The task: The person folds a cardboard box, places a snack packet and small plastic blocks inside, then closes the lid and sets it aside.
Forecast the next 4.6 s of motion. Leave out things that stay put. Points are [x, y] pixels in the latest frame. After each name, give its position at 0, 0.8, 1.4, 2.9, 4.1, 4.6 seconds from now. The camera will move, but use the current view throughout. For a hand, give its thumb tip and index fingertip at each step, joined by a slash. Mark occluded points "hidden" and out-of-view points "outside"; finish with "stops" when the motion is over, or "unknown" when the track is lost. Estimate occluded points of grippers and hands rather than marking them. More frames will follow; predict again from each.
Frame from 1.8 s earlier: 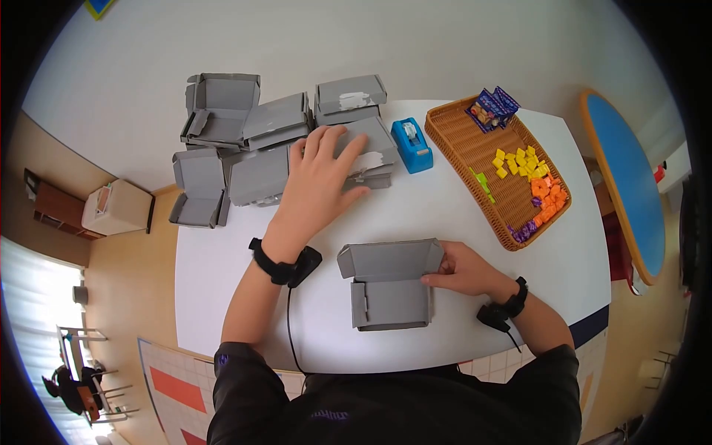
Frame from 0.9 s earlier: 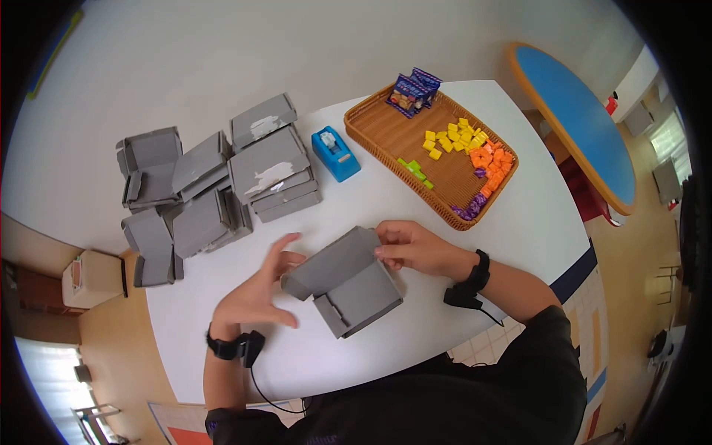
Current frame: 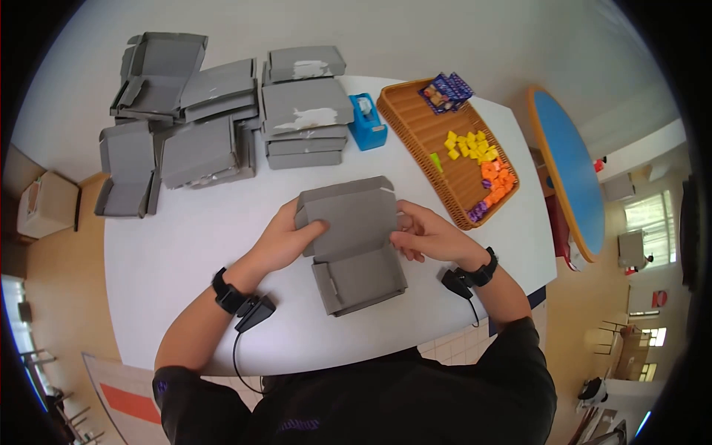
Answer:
blue snack packet: [438, 96] [437, 95] [427, 127] [368, 276] [371, 268] [371, 267]
grey cardboard box: [157, 77] [157, 77] [157, 77] [157, 77] [160, 71] [152, 63]
left hand: [324, 223]/[332, 201] [326, 228]/[336, 205] [326, 227]/[334, 208] [322, 234]/[323, 216] [122, 91]/[119, 86] [112, 81]/[106, 80]
right hand: [392, 242]/[386, 219] [444, 96]/[449, 86] [436, 132]/[433, 112] [389, 274]/[382, 243] [406, 289]/[405, 266] [404, 287]/[403, 265]

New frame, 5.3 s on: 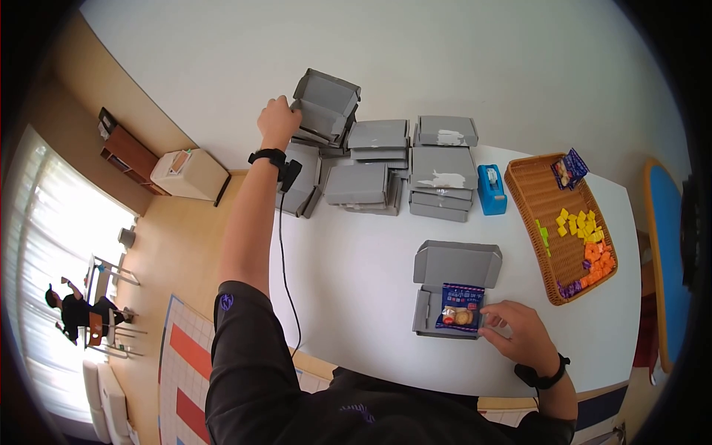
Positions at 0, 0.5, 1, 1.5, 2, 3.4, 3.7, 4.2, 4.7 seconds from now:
grey cardboard box: [325, 106] [330, 111] [326, 113] [322, 114] [328, 115] [413, 141] [524, 220] [632, 209] [625, 213]
left hand: [294, 111]/[283, 109] [304, 117]/[290, 109] [302, 121]/[290, 116] [299, 122]/[287, 118] [307, 126]/[296, 115] [360, 149]/[356, 126] [476, 247]/[466, 196] [412, 255]/[414, 250] [407, 251]/[408, 248]
right hand: [482, 335]/[485, 314] [481, 336]/[484, 316] [481, 338]/[483, 317] [480, 339]/[483, 317] [481, 338]/[483, 316] [510, 296]/[513, 258] [544, 255]/[548, 233] [638, 232]/[635, 235] [627, 232]/[630, 236]

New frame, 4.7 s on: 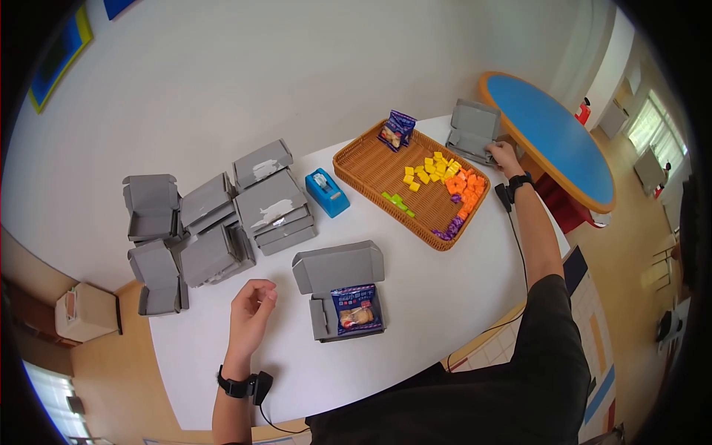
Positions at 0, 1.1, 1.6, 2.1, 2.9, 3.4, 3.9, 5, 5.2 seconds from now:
left hand: [275, 292]/[275, 289] [267, 292]/[272, 292] [269, 291]/[273, 290] [311, 302]/[306, 285] [305, 297]/[306, 295] [310, 305]/[311, 291] [312, 305]/[296, 279] [328, 336]/[330, 319] [325, 337]/[331, 322]
right hand: [485, 147]/[489, 148] [477, 156]/[478, 141] [483, 149]/[485, 129] [465, 186]/[463, 174] [378, 289]/[385, 280] [380, 305]/[371, 295] [370, 320]/[347, 310] [379, 317]/[349, 311] [380, 318]/[348, 313]

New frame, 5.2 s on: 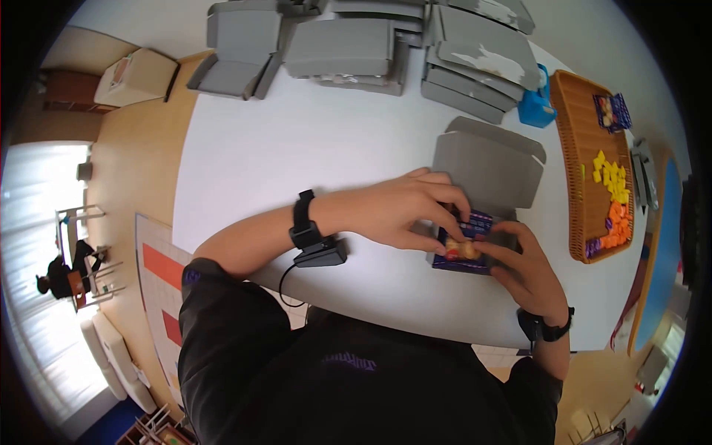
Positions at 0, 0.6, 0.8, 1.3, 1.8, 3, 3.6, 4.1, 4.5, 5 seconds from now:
blue snack packet: [464, 243] [451, 238] [446, 237] [445, 232] [453, 236] [450, 238] [442, 236] stops
green block: hidden hidden [591, 200] [584, 211] [602, 223] [495, 235] stops
left hand: [434, 254]/[456, 244] [443, 257]/[460, 241] [437, 255]/[461, 237] [437, 245]/[473, 240] stops
right hand: [493, 274]/[475, 246] [535, 262]/[537, 237] [595, 224]/[599, 207] [586, 221]/[588, 210] [601, 225]/[606, 217] [496, 269]/[504, 254] [596, 210]/[605, 193] [600, 209]/[617, 195] [609, 210]/[619, 202] [599, 213]/[612, 193]

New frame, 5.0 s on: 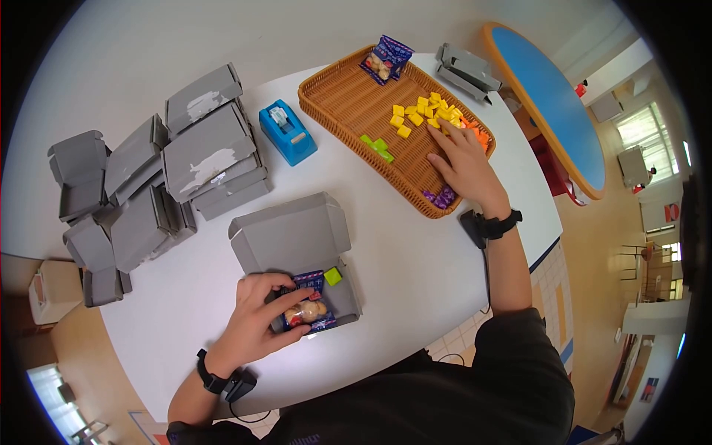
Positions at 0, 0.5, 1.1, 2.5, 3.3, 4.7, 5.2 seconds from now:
yellow block: [434, 123] [447, 131] [335, 300] [338, 290] stops
right hand: [431, 157]/[431, 128] [435, 143]/[444, 122] [351, 303]/[342, 299] [356, 320]/[331, 293] [354, 325]/[332, 292] [456, 144]/[457, 131] [454, 146]/[456, 136]

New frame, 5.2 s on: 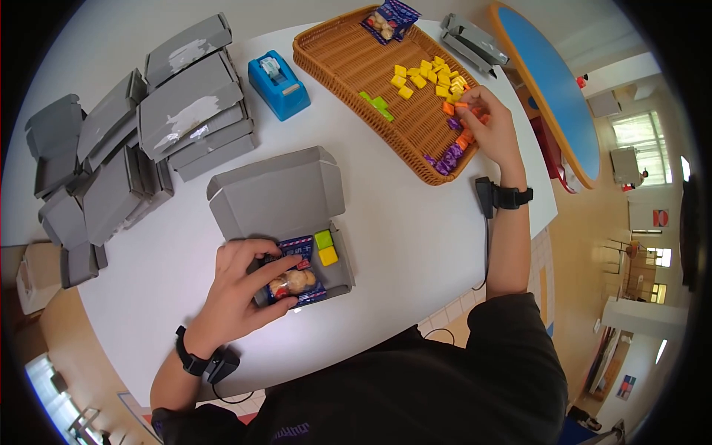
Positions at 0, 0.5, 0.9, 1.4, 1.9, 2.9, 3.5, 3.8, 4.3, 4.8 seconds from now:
purple block: [454, 125] [458, 125] [364, 257] [346, 268] [331, 277] [333, 270] stops
orange block: [462, 107] hidden hidden hidden [354, 270] [330, 276] [322, 258] stops
right hand: [458, 113]/[461, 103] [458, 129]/[454, 118] [379, 246]/[366, 246] [357, 275]/[335, 276] [357, 282]/[334, 287] [336, 275]/[326, 265] [337, 262]/[326, 257] [339, 265]/[327, 259] [356, 248]/[347, 239] [352, 231]/[334, 167]

